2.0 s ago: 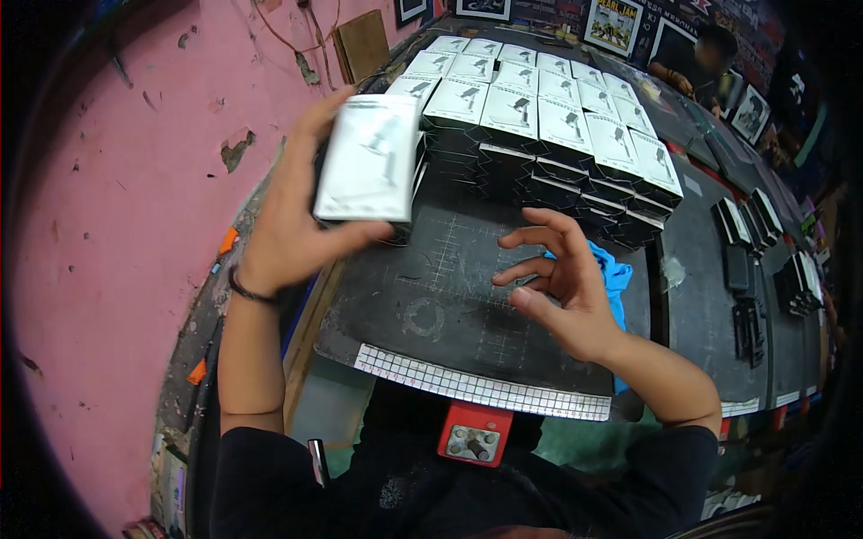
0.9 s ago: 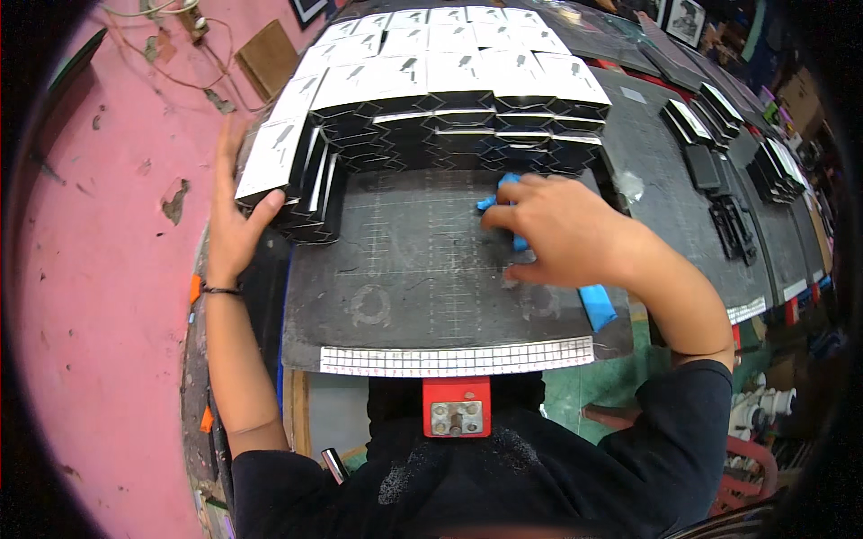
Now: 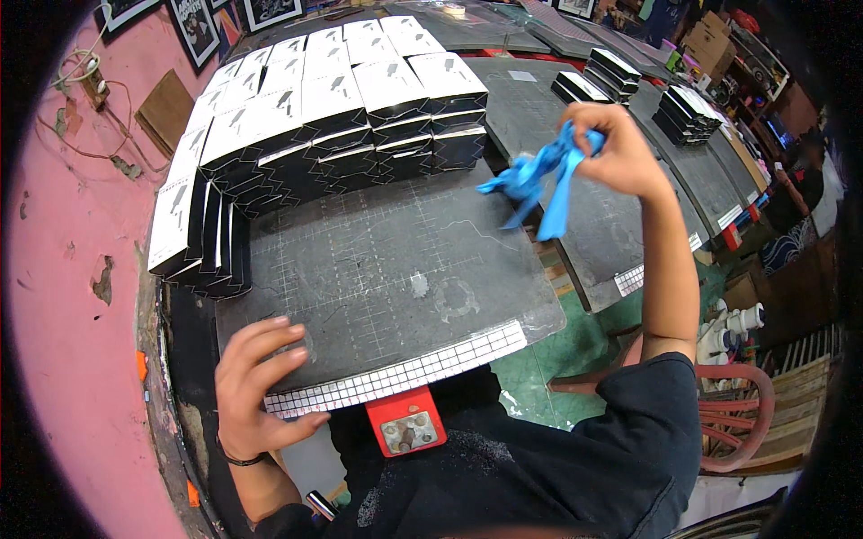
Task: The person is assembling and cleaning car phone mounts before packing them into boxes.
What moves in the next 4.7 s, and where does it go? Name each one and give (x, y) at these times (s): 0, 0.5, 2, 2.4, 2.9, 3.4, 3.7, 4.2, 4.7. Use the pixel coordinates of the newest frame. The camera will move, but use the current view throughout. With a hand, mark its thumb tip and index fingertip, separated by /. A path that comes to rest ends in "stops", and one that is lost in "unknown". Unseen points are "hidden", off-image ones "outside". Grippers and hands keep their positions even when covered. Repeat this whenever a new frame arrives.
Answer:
blue cloth: (543, 175) (573, 186) stops
black folding phone stand: hidden hidden (616, 112) (603, 143) (618, 158) (374, 220) (343, 250) (355, 274) (348, 261)
pair of folded black phone stands: (599, 129) (599, 129) (600, 120) (587, 152) (589, 163) stops
left hand: (330, 414)/(297, 349) (359, 416)/(344, 331) (368, 413)/(348, 335) (373, 411)/(352, 334) (370, 412)/(352, 333) (382, 346)/(324, 200) (373, 291)/(333, 209) (319, 273)/(343, 235) (289, 245)/(352, 242)
right hand: (573, 167)/(589, 150) (608, 116)/(609, 115) (604, 130)/(628, 105) (596, 171)/(598, 119) (613, 149)/(610, 145) (405, 272)/(366, 185) (377, 293)/(356, 228) (379, 275)/(409, 262) (378, 263)/(374, 220)

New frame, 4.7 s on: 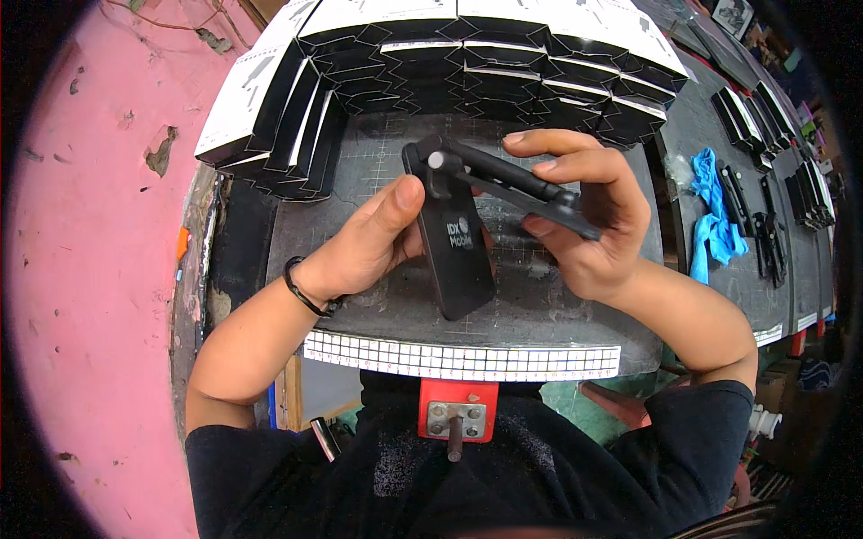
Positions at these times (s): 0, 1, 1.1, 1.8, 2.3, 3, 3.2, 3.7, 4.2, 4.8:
black folding phone stand: (469, 209) (493, 286) (488, 285) (453, 246) (441, 264) (451, 261) (454, 259) (455, 250) (461, 250) (479, 249)
small clear transfer film: (460, 233) (501, 311) (500, 315) (481, 256) (480, 271) (480, 271) (480, 271) (483, 275) hidden hidden
left hand: (396, 163)/(474, 180) (456, 319)/(488, 241) (449, 315)/(477, 251) (430, 292)/(457, 205) (427, 302)/(450, 230) (428, 300)/(442, 235) (430, 300)/(442, 234) (431, 302)/(444, 236) (436, 304)/(455, 229) (435, 305)/(449, 233)
right hand: (508, 225)/(528, 171) (487, 289)/(465, 241) (478, 285)/(452, 235) (509, 316)/(487, 219) (507, 325)/(479, 254) (514, 317)/(478, 250) (514, 313)/(484, 249) (493, 260)/(478, 243) (504, 268)/(468, 237) (489, 267)/(487, 250)

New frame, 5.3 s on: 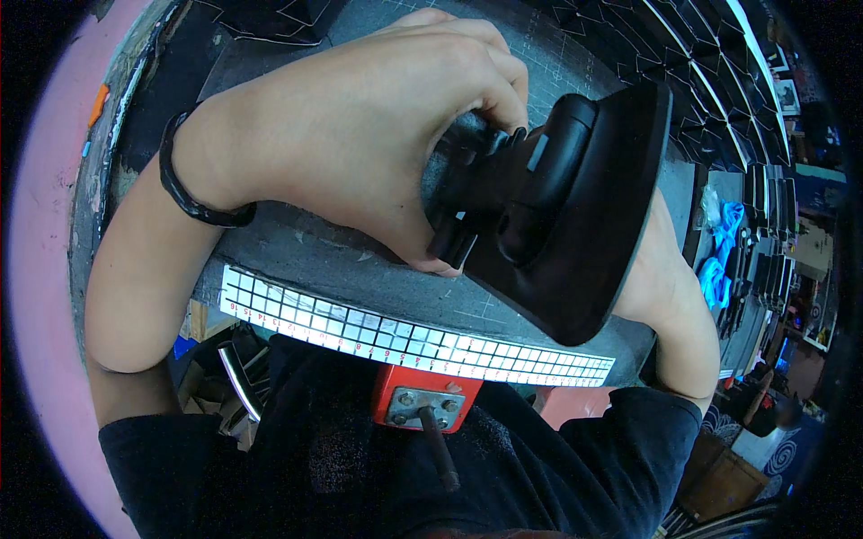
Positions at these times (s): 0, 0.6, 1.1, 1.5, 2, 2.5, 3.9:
black folding phone stand: (553, 209) (551, 213) (557, 215) (554, 214) (551, 214) (560, 216) (474, 205)
left hand: (438, 266)/(501, 173) (447, 260)/(524, 159) (425, 254)/(508, 167) (424, 252)/(498, 166) (422, 258)/(497, 171) (427, 255)/(497, 169) (418, 253)/(487, 168)
right hand: (529, 235)/(547, 213) (529, 228)/(542, 207) (533, 241)/(548, 220) (529, 250)/(543, 223) (529, 259)/(542, 234) (545, 267)/(558, 241) (590, 317)/(605, 292)

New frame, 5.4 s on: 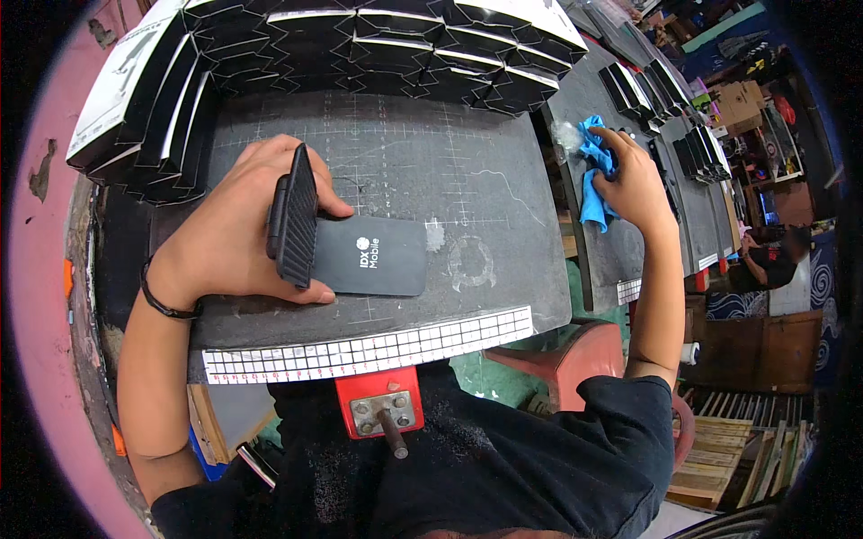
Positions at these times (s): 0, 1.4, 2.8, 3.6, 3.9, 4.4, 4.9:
blue cloth: (596, 175) (395, 273) (466, 218) (450, 233) (407, 260) (394, 247) (384, 252)
black folding phone stand: (337, 243) (329, 241) (274, 239) (295, 238) (309, 247) (326, 237) (336, 236)
left hand: (317, 306)/(330, 222) (320, 299)/(333, 212) (302, 301)/(311, 221) (315, 298)/(327, 219) (313, 301)/(329, 217) stops
right hand: (601, 176)/(593, 130) (414, 290)/(371, 246) (362, 289)/(353, 276) (386, 283)/(373, 255) (398, 269)/(365, 255) (385, 257)/(377, 229) (388, 252)/(386, 219)

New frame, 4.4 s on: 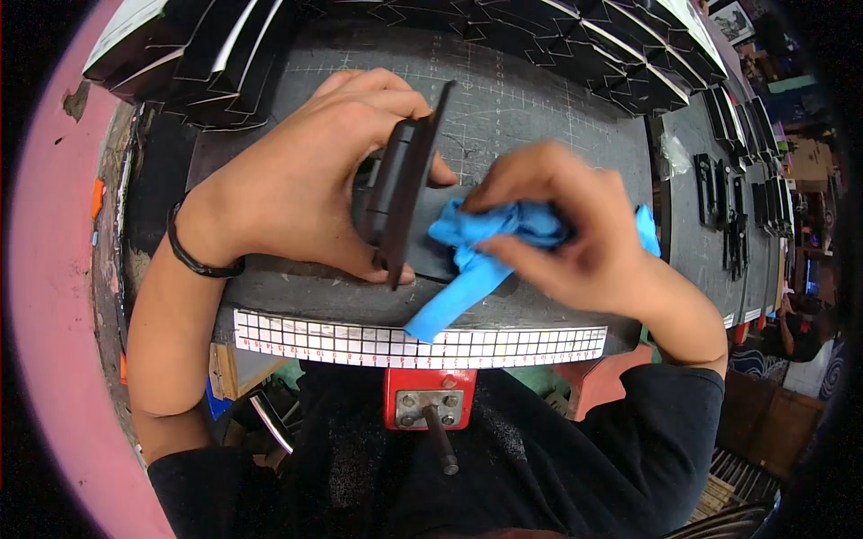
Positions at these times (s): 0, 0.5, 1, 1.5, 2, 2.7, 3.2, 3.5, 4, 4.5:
blue cloth: (502, 236) (492, 240) (483, 251) (504, 230) (482, 248) (606, 172) stops
black folding phone stand: (411, 199) (424, 202) (407, 203) (415, 199) (401, 193) (414, 212) (431, 244) (427, 244) (435, 244) (435, 244)
white product box: (727, 119) (727, 119) (727, 119) (727, 119) (727, 119) (727, 119) (727, 119) (727, 119) (727, 119) (712, 96)
left hand: (388, 270)/(428, 176) (392, 267)/(431, 177) (387, 264)/(428, 175) (393, 267)/(435, 178) (386, 262)/(430, 175) (355, 260)/(443, 171) (343, 287)/(429, 169) (352, 280)/(414, 186) (355, 276)/(425, 187) (372, 272)/(440, 189)
right hand: (483, 242)/(488, 209) (489, 238)/(506, 203) (485, 259)/(482, 237) (503, 233)/(520, 196) (485, 252)/(471, 237) (570, 203)/(505, 63) (501, 317)/(508, 266) (611, 181)/(631, 142) (708, 80)/(713, 77) (690, 98)/(703, 73)

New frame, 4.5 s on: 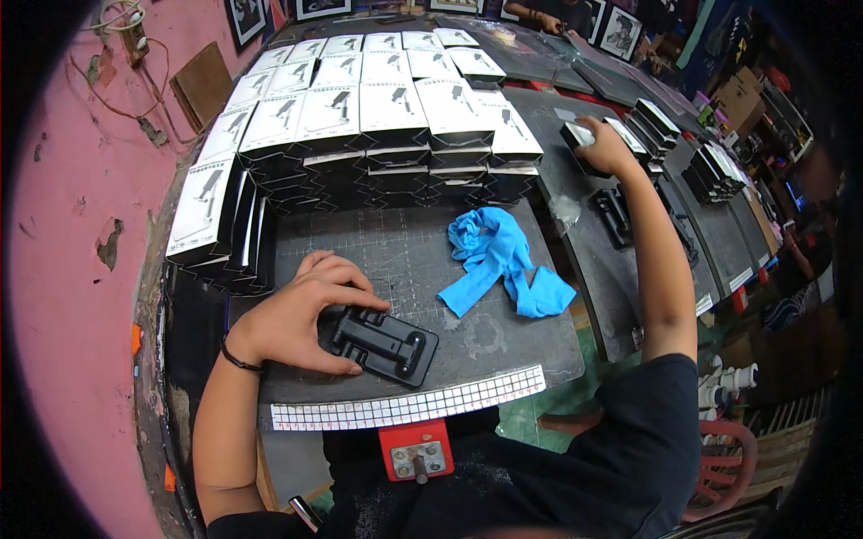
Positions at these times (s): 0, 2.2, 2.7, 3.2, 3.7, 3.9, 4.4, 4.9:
white product box: (583, 137) (528, 113) (513, 116) stops
white product box: hidden (624, 138) (624, 138) (620, 135) (618, 133) (615, 133) (572, 47) (357, 284)
left hand: (355, 372)/(383, 312) (355, 371)/(381, 311) (358, 372)/(383, 314) (356, 372)/(385, 311) (352, 369)/(381, 314) (354, 367)/(385, 309) (353, 313)/(345, 239) (363, 306)/(356, 237)
right hand: (575, 148)/(577, 119) (545, 81)/(526, 86) (516, 131)/(524, 97) (603, 86)/(601, 81) (619, 152)/(629, 139) (616, 152)/(627, 139) (577, 105)/(660, 67) (412, 316)/(409, 230)

